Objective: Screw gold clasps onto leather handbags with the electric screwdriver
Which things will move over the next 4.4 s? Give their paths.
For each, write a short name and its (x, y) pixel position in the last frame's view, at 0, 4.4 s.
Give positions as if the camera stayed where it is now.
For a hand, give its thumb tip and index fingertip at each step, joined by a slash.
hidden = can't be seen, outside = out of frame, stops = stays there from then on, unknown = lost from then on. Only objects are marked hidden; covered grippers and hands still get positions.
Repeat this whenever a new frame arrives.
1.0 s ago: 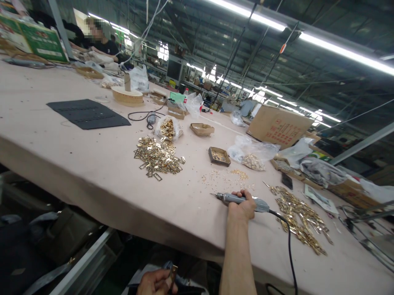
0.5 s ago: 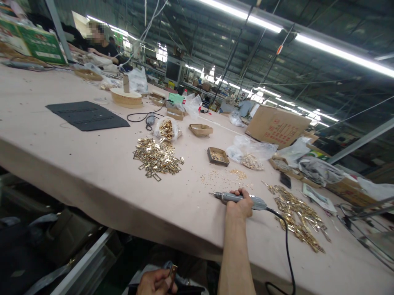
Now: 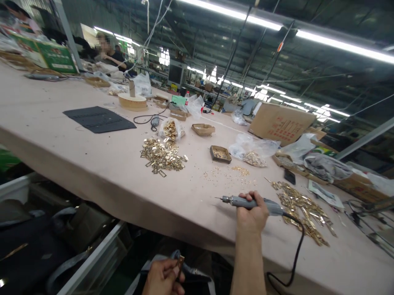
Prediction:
grey electric screwdriver: (251, 204) (234, 192)
right hand: (255, 190)/(258, 196) (235, 181)/(239, 185)

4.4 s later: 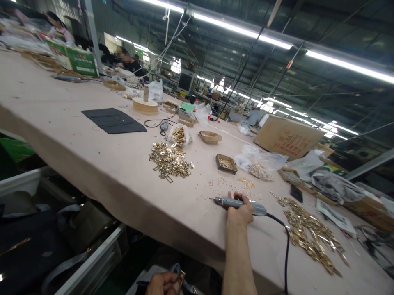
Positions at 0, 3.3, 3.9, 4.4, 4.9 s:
grey electric screwdriver: (240, 206) (251, 221) (223, 288) (215, 292) (207, 288)
gold clasp: hidden (181, 277) (183, 281) (181, 284) (182, 287)
right hand: (242, 195)/(245, 199) (255, 209)/(258, 213) (214, 266)/(217, 267) (202, 274)/(205, 273) (188, 275)/(189, 276)

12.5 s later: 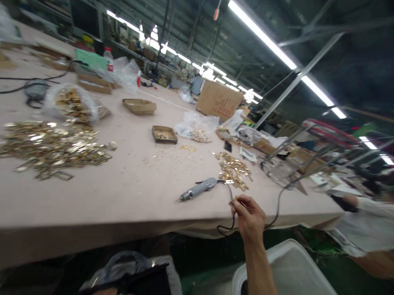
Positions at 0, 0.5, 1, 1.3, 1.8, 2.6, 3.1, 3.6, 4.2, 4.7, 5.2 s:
gold clasp: (233, 202) (128, 294) (134, 294) outside outside outside outside (126, 293) (125, 288) (128, 288) (130, 286)
right hand: (235, 203)/(237, 198) (133, 294)/(133, 291) outside (122, 293)/(124, 286) outside outside (128, 294)/(119, 294) (132, 287)/(127, 281) (128, 283)/(129, 277) (130, 280)/(131, 276) (132, 279)/(133, 276)

